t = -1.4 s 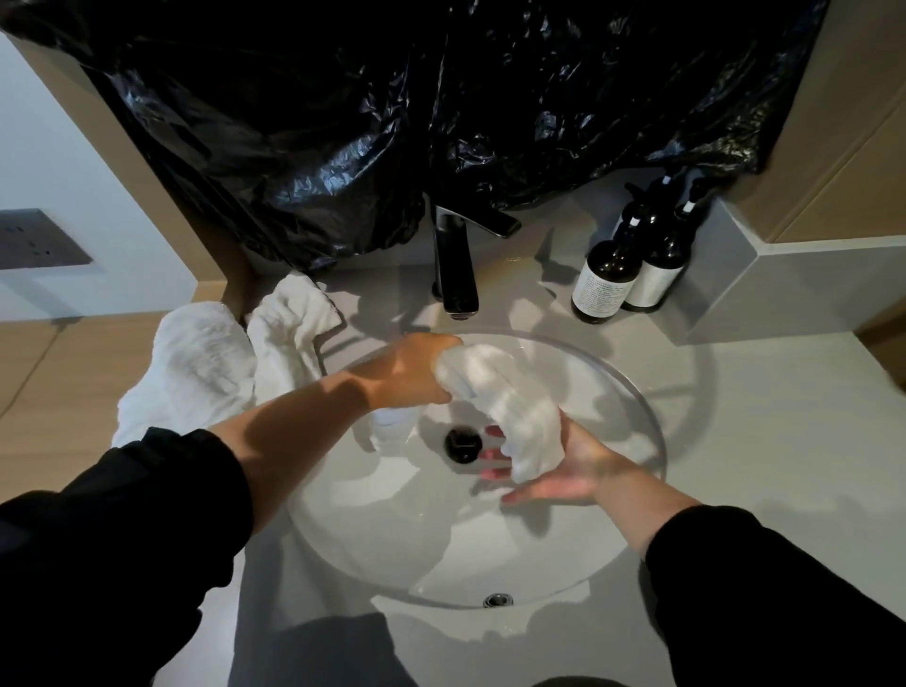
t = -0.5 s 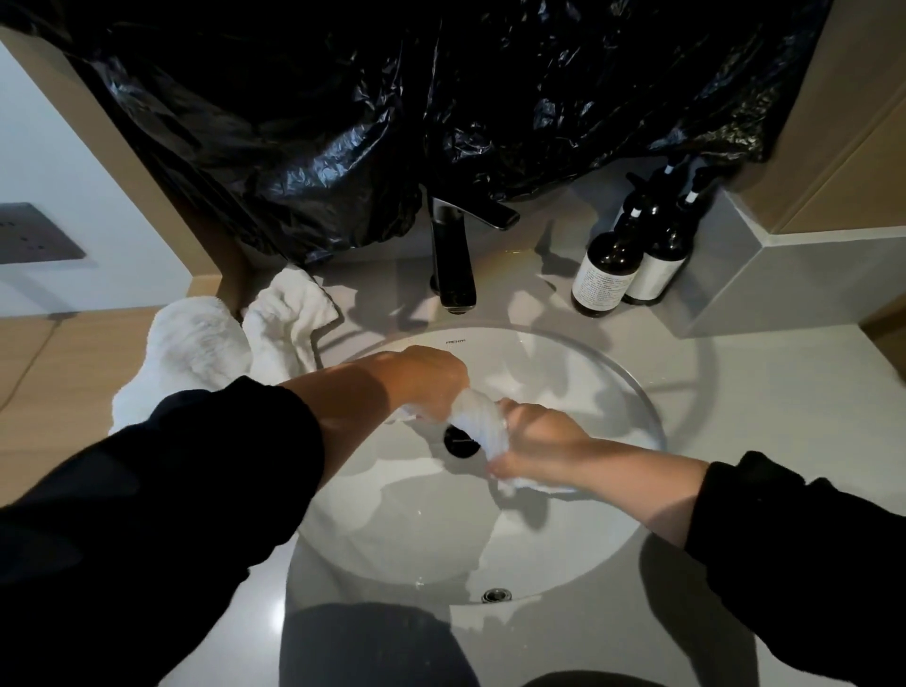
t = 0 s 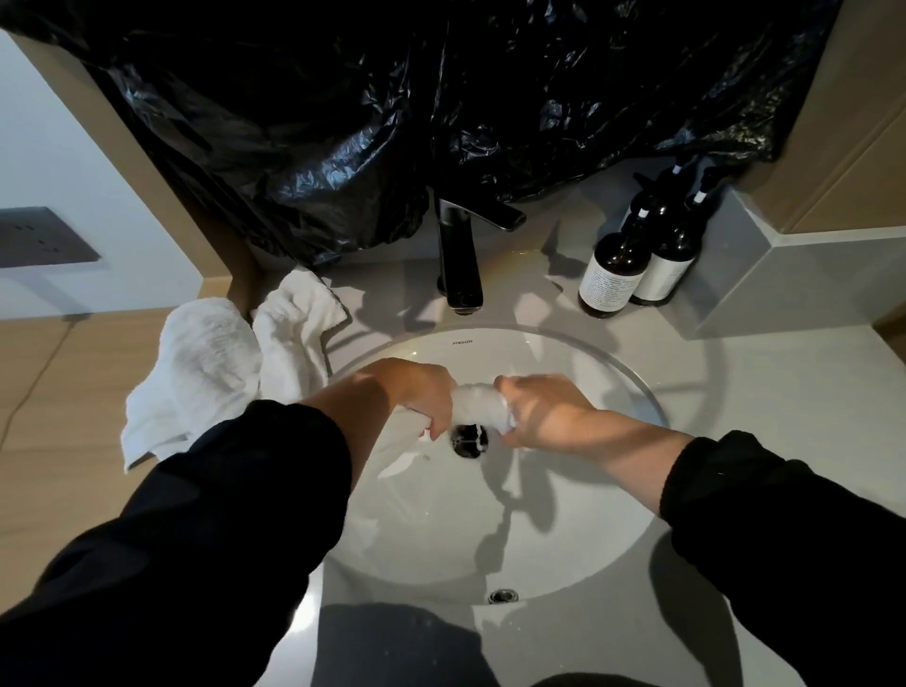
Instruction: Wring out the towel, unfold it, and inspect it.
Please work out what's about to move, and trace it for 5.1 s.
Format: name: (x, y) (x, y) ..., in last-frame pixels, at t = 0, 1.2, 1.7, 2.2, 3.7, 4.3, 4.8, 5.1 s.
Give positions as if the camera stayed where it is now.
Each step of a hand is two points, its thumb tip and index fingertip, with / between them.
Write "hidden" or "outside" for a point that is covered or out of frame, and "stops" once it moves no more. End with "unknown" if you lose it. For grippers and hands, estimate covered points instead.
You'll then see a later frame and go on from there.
white towel: (478, 407) (488, 416) (483, 425) (522, 394) (517, 410) (522, 415) (527, 422) (512, 394)
left hand: (435, 435)/(441, 423) (468, 452)/(478, 441) (483, 465)/(490, 456) (468, 414)/(512, 383) (482, 377)/(489, 362) (439, 383)/(476, 349) (452, 355)/(480, 348) (475, 396)/(477, 392)

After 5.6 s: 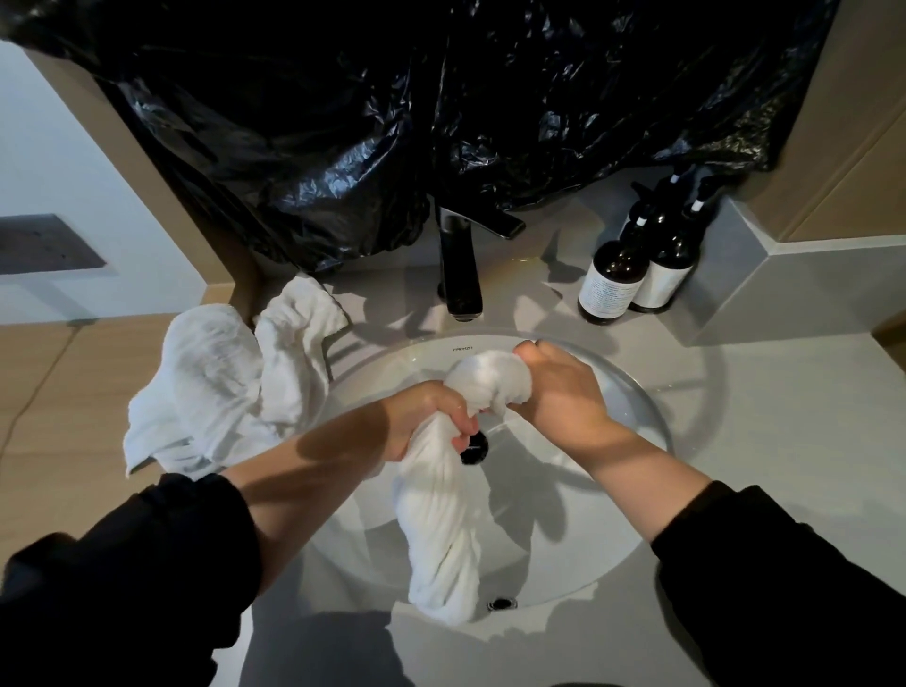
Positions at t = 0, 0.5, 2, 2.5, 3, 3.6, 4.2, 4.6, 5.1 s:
white towel: (446, 460) (458, 461) hidden hidden hidden outside outside outside outside
left hand: (470, 435)/(483, 424) (491, 429)/(493, 422) unknown
right hand: (498, 388)/(513, 362) (512, 426)/(521, 383) unknown

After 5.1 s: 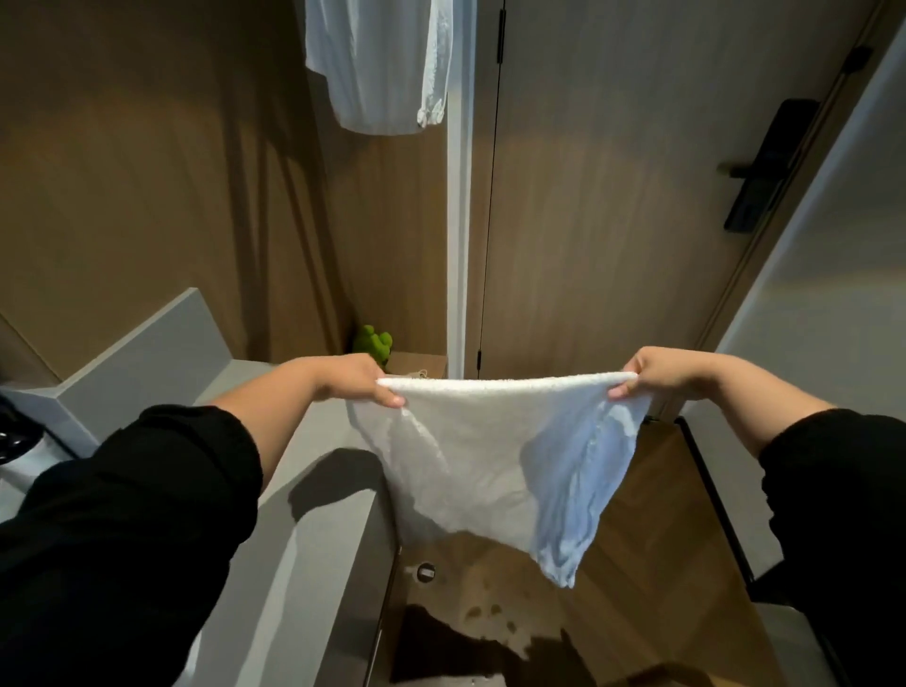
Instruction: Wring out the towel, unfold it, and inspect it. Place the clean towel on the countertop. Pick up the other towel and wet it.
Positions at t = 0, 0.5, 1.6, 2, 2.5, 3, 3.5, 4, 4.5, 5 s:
white towel: (498, 460) (498, 434) (483, 471) (460, 403) (380, 361) (253, 382) (260, 404) (219, 441) stops
left hand: (409, 403)/(393, 411) (448, 335)/(453, 345) (489, 342)/(470, 358) (435, 379)/(418, 354) (301, 211)/(304, 216) (210, 347)/(197, 366) (263, 440)/(241, 414) outside outside outside
right hand: (602, 400)/(619, 408) (535, 303)/(534, 325) (515, 333)/(497, 344) (522, 360)/(498, 326) (408, 196)/(406, 195) (309, 327)/(299, 321) (290, 427)/(290, 396) (136, 616)/(134, 588) outside outside

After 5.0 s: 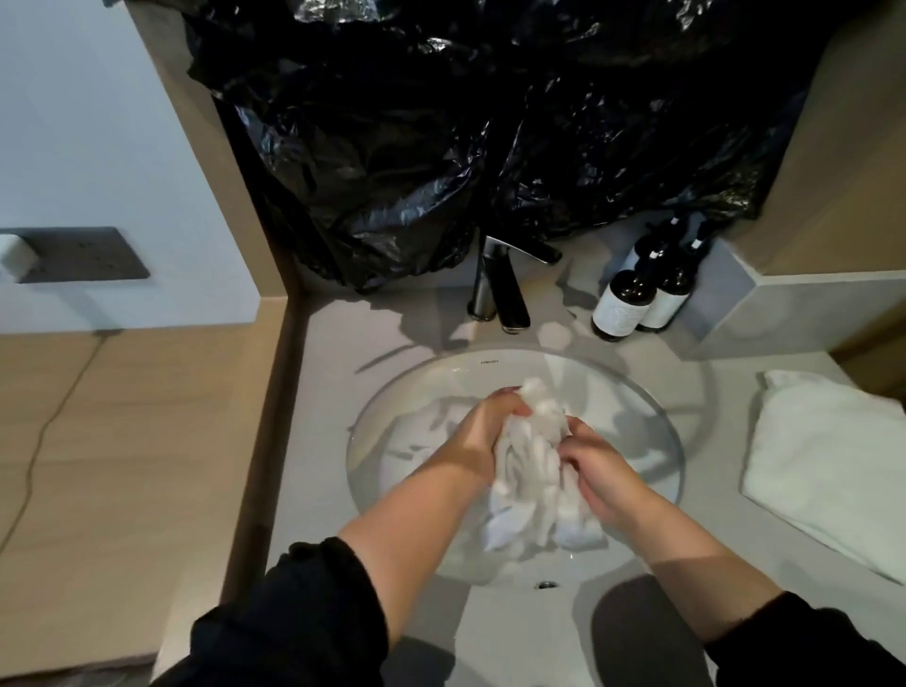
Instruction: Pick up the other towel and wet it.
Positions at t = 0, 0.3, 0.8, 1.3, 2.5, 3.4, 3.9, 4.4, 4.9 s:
white towel: (531, 475) (512, 458) (509, 435) (502, 460) (499, 458) (507, 456) (503, 459) (507, 456) (539, 410)
left hand: (534, 418)/(540, 406) (513, 388)/(504, 395) (500, 369)/(498, 372) (476, 425)/(459, 407) (471, 441)/(462, 415) (496, 461)/(489, 444) (442, 414)/(437, 397) (489, 449)/(472, 402) (530, 448)/(522, 400)
right hand: (541, 451)/(530, 424) (561, 356)/(547, 331) (566, 288)/(550, 263) (549, 437)/(545, 425) (495, 438)/(498, 445) (499, 407)/(494, 418) (532, 425)/(523, 403) (502, 448)/(506, 435) (566, 382)/(536, 356)

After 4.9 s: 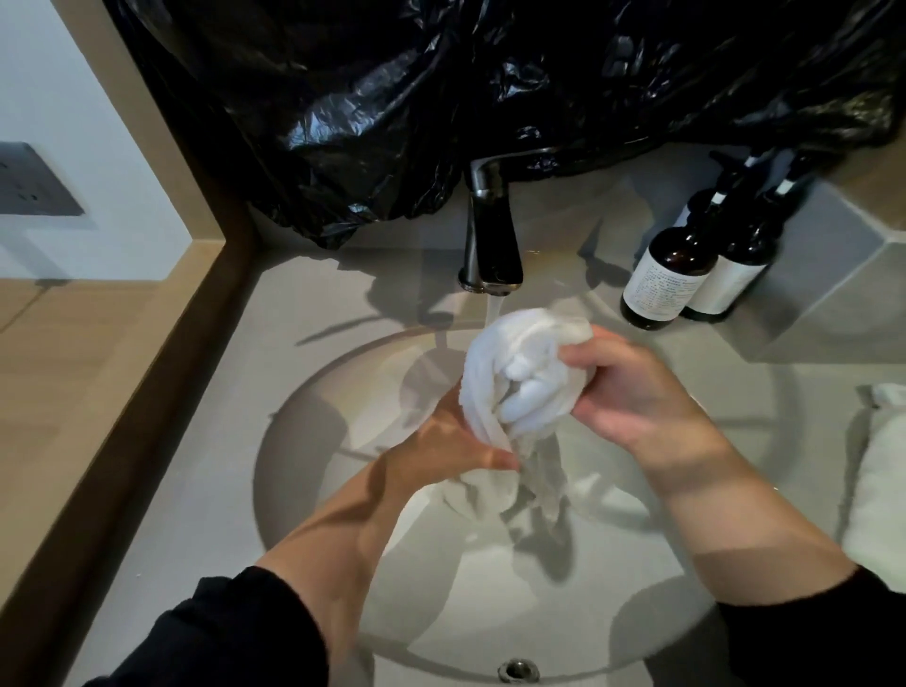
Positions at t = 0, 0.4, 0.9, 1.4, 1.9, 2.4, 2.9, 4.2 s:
white towel: (517, 404) (520, 412) (474, 482) (512, 475) (461, 468) (499, 467) (475, 481) (502, 472)
left hand: (518, 461)/(516, 395) (482, 422)/(478, 384) (464, 513)/(450, 416) (461, 475)/(464, 417) (457, 491)/(433, 429) (441, 432)/(435, 401) (466, 475)/(459, 421) (444, 434)/(453, 387)
right hand: (563, 364)/(528, 329) (618, 361)/(610, 347) (476, 468)/(488, 413) (498, 410)/(511, 425) (461, 473)/(477, 416) (545, 429)/(530, 397) (469, 455)/(485, 419) (576, 429)/(555, 418)

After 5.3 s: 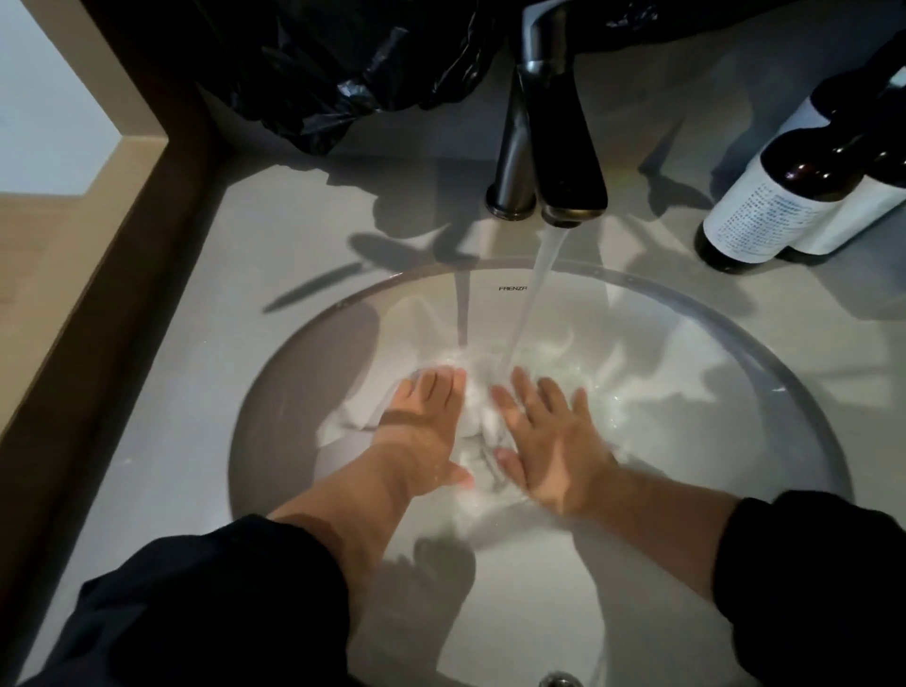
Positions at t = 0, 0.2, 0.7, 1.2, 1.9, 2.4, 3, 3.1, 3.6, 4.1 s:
white towel: (481, 439) (484, 441) (526, 445) (519, 447) (511, 525) (521, 519) (512, 441) (511, 429) (500, 426) (516, 442)
left hand: (481, 469)/(458, 359) (472, 436)/(455, 372) (450, 442)/(468, 351) (509, 446)/(510, 364) (471, 531)/(511, 478) (470, 535)/(497, 464) (443, 447)/(477, 405) (448, 425)/(479, 376) (491, 457)/(481, 375) (480, 446)/(474, 381)
right hand: (503, 451)/(513, 411) (498, 426)/(493, 379) (570, 443)/(554, 399) (535, 447)/(525, 379) (497, 434)/(498, 411) (501, 425)/(515, 432) (577, 455)/(556, 415) (561, 436)/(546, 390) (514, 437)/(519, 369) (649, 253)/(627, 185)

